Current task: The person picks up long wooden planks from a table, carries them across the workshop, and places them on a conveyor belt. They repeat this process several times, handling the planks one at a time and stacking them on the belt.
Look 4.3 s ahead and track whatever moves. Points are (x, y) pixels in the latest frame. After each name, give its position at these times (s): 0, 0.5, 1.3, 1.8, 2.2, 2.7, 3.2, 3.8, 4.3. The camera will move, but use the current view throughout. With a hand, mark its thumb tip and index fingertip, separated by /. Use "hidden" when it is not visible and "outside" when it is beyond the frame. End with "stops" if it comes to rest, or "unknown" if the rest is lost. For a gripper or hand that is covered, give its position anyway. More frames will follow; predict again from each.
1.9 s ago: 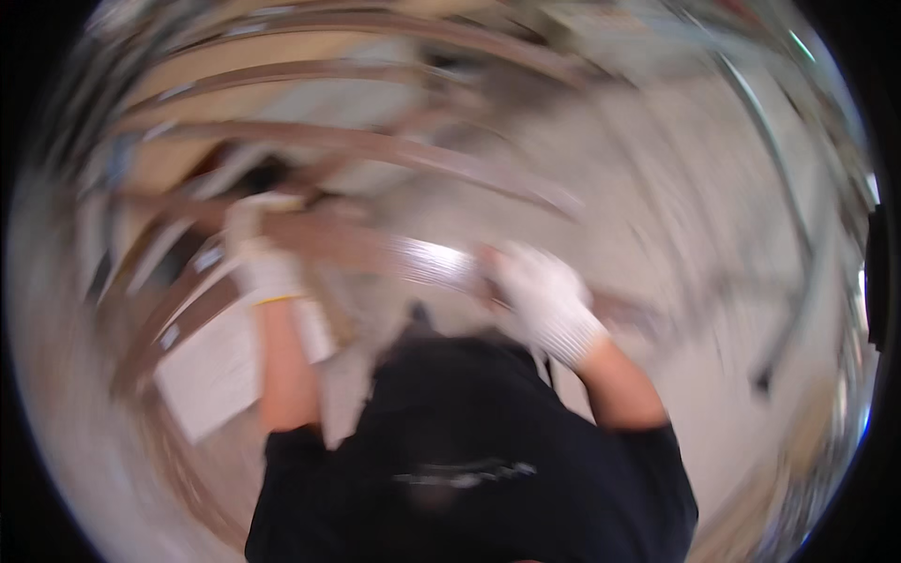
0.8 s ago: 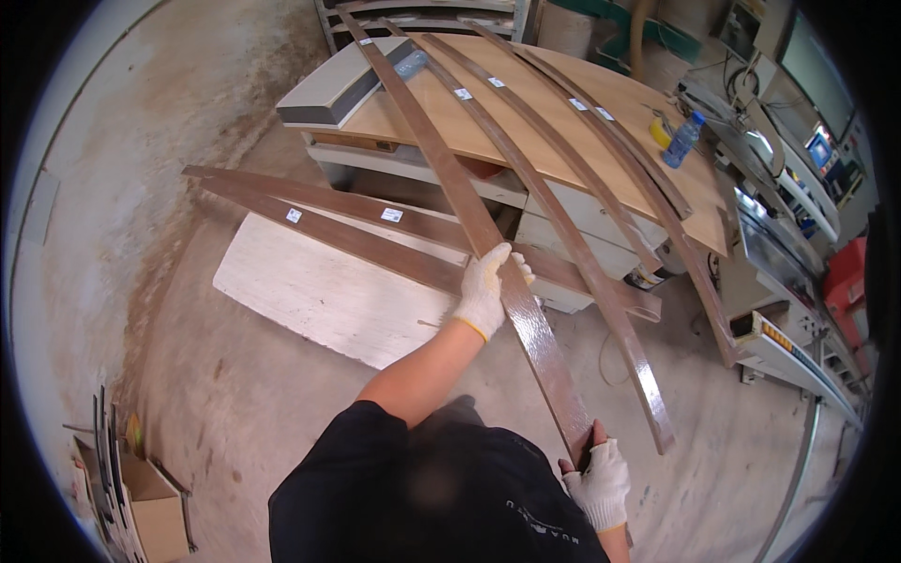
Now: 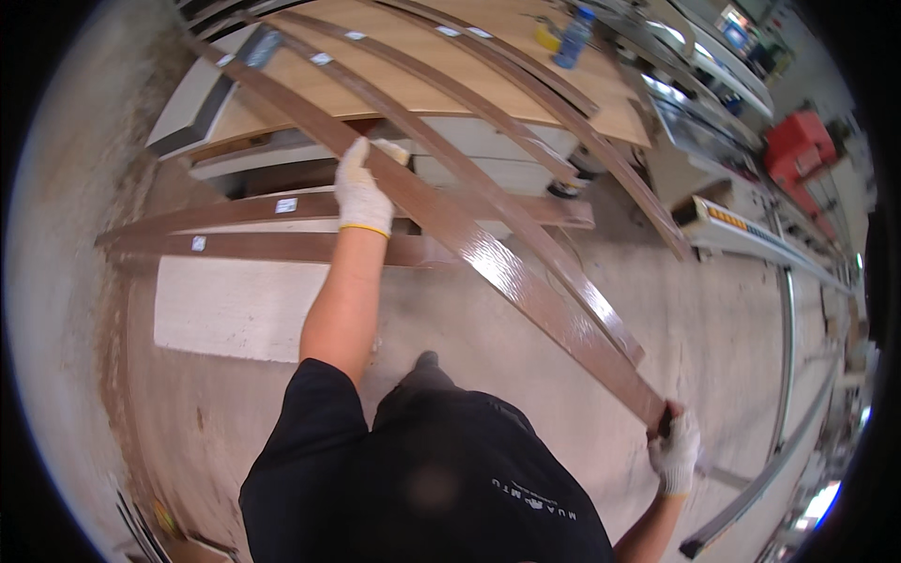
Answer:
long glossy brown plank: (443, 222) (461, 212) (380, 228) (368, 250) (362, 244) (376, 245) (399, 248) (425, 249) (548, 306)
long narrow brown plank: (448, 155) (448, 155) (331, 152) (380, 188) (323, 155) (353, 169) (353, 198) (396, 195) (539, 270)
left hand: (361, 139)/(373, 143) (378, 139)/(392, 141) (343, 184)/(355, 186) (332, 208)/(344, 206) (341, 213)/(349, 213) (348, 206)/(361, 202) (370, 196)/(376, 191) (432, 221)/(430, 211) (468, 202)/(467, 206)
right hand: (652, 434)/(669, 402) (651, 400)/(673, 371) (551, 319)/(565, 264) (513, 309)/(521, 291) (533, 355)/(540, 318) (543, 370)/(553, 330) (542, 381)/(554, 334) (564, 384)/(574, 314) (594, 339)/(600, 286)

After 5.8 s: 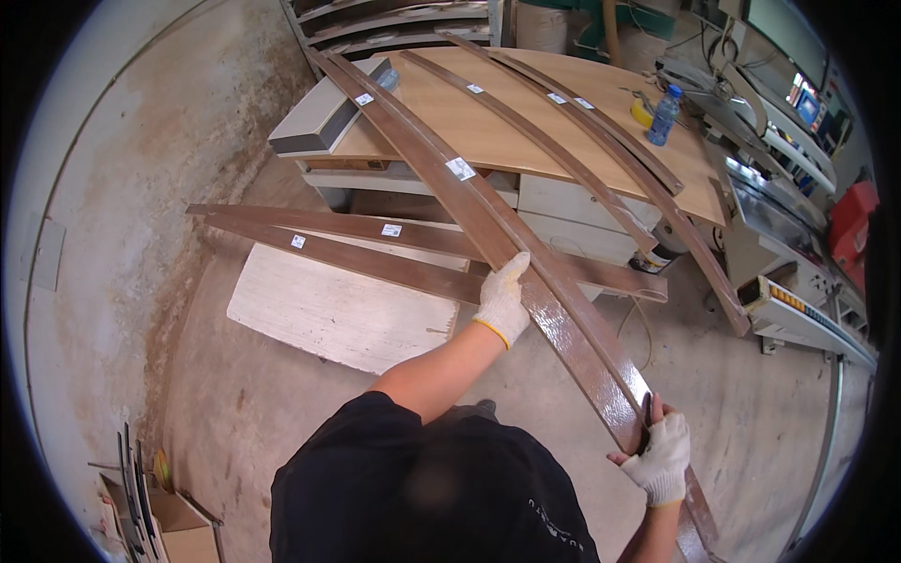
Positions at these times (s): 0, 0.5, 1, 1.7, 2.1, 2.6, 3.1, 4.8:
long glossy brown plank: (532, 296) (521, 265) (532, 267) (636, 352) (661, 309) (679, 218) (570, 97) (529, 92)
long narrow brown plank: (546, 267) (536, 239) (551, 250) (626, 307) (648, 281) (667, 197) (570, 104) (538, 96)
left hand: (523, 254)/(523, 249) (547, 270)/(544, 265) (574, 300)/(581, 298) (524, 190)/(528, 188) (543, 166)/(558, 165) (542, 114)/(545, 115) (515, 73)/(513, 71) (492, 72)/(492, 74)
right hand: (612, 463)/(660, 395) (605, 433)/(642, 356) (623, 395)/(637, 329) (677, 397)/(693, 343) (708, 367)/(723, 319) (724, 262)/(738, 221) (678, 158)/(676, 123) (644, 134)/(629, 102)

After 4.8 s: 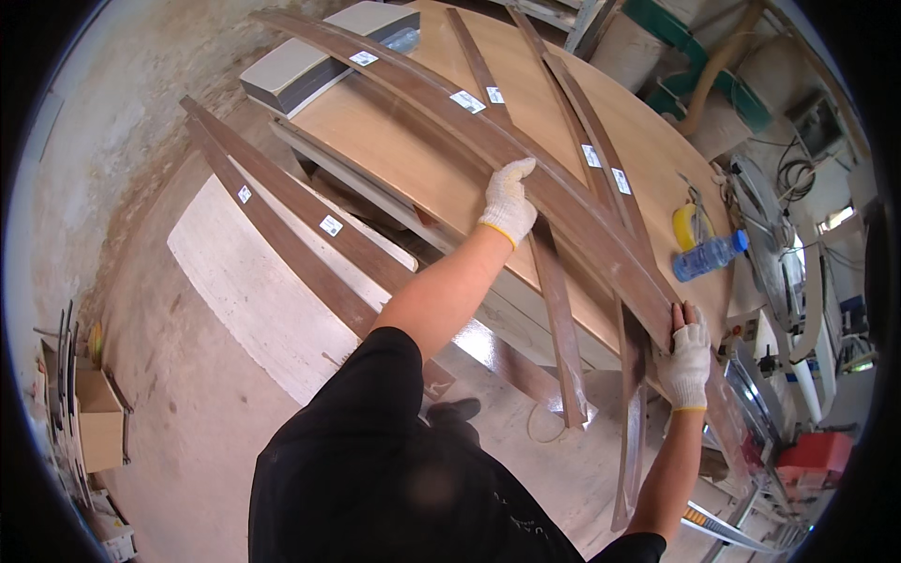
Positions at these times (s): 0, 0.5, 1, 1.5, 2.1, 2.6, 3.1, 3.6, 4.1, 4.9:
long glossy brown plank: (563, 218) (554, 235) (485, 260) (460, 274) (478, 289) (518, 297) (690, 353) (699, 312) (704, 312) (714, 325)
long narrow brown plank: (577, 197) (570, 217) (522, 255) (511, 288) (506, 287) (503, 297) (499, 306) stops
left hand: (527, 160)/(527, 156) (517, 184)/(519, 177) (451, 196)/(453, 190) (460, 190)/(462, 188) (474, 185)/(476, 188) (505, 183)/(517, 182) (545, 141)/(545, 132) (575, 160)/(569, 160) (616, 201)/(610, 219) (597, 210)/(603, 180)
right hand: (668, 348)/(679, 303) (667, 362)/(677, 318) (596, 441)/(612, 385) (464, 483)/(507, 428) (485, 437)/(516, 392) (517, 484)/(552, 439) (715, 425)/(730, 418) (728, 346)/(731, 343) (741, 338)/(750, 337) (751, 340)/(759, 343)

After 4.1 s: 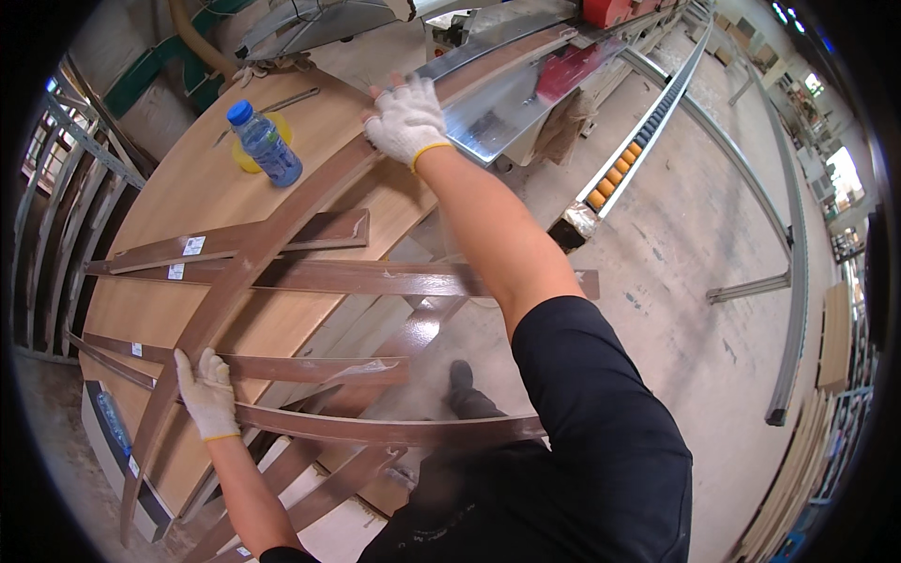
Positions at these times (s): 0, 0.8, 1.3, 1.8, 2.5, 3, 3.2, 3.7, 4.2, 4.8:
long glossy brown plank: (303, 204) (340, 163) (341, 164) (367, 154) (454, 116) (461, 122) (471, 108) (470, 76) (480, 65) (499, 52)
left hand: (175, 353)/(196, 350) (193, 355)/(169, 337) (206, 348)/(180, 334) (261, 275)/(231, 236) (433, 144)/(387, 153) (466, 134)/(426, 143) (453, 117)/(429, 139) (383, 113)/(366, 120) (343, 136)/(332, 147) (399, 90)/(381, 83)
right hand: (365, 116)/(377, 90) (390, 82)/(406, 60) (417, 93)/(457, 78) (440, 98)/(465, 80) (536, 84)/(522, 64) (527, 72)/(507, 53) (527, 66)/(509, 47) (498, 51)/(482, 39) (511, 38)/(499, 27) (536, 25)/(523, 13)

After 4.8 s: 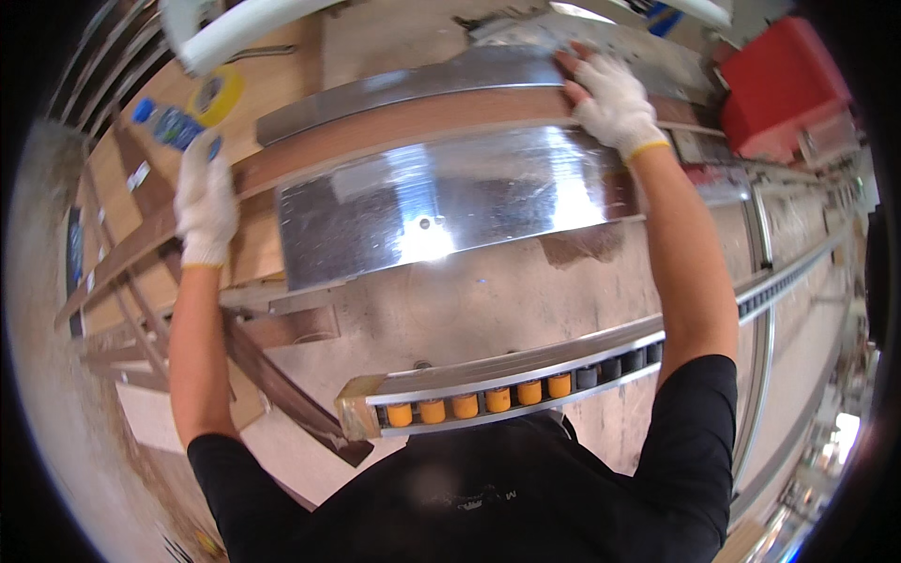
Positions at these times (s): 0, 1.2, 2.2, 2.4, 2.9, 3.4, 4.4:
long glossy brown plank: (429, 115) (251, 220) (455, 110) (533, 101) (669, 101) (730, 121) (701, 128)
left hand: (215, 159)/(211, 135) (272, 239)/(266, 204) (384, 82)/(380, 54) (420, 76)/(407, 47) (547, 70)/(540, 47) (682, 96)/(668, 78) (624, 93)/(597, 80)
right hand: (570, 86)/(564, 54) (370, 169)/(378, 126) (484, 105)/(476, 55) (544, 92)/(544, 48) (649, 146)/(647, 118) (715, 270)/(713, 241) (712, 299)/(720, 272)

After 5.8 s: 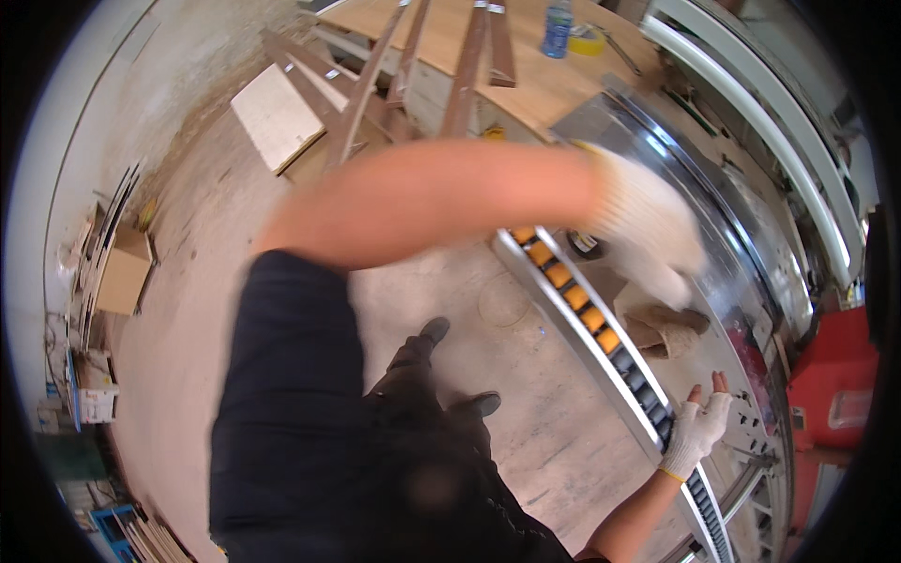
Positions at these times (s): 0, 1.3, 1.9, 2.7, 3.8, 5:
wide shorter brown plank: (310, 93) (228, 111) (182, 128) (455, 67) (479, 27) (502, 23)
left hand: (669, 286)/(649, 262) (204, 227)/(206, 223) (195, 118)/(205, 114) (434, 46)/(438, 48) (320, 132)/(333, 139) (594, 76)/(595, 54)
right hand: (698, 395)/(716, 376) (240, 160)/(252, 140) (178, 176)/(190, 148) (562, 223)/(588, 151) (516, 132)/(522, 96) (613, 110)/(624, 88)

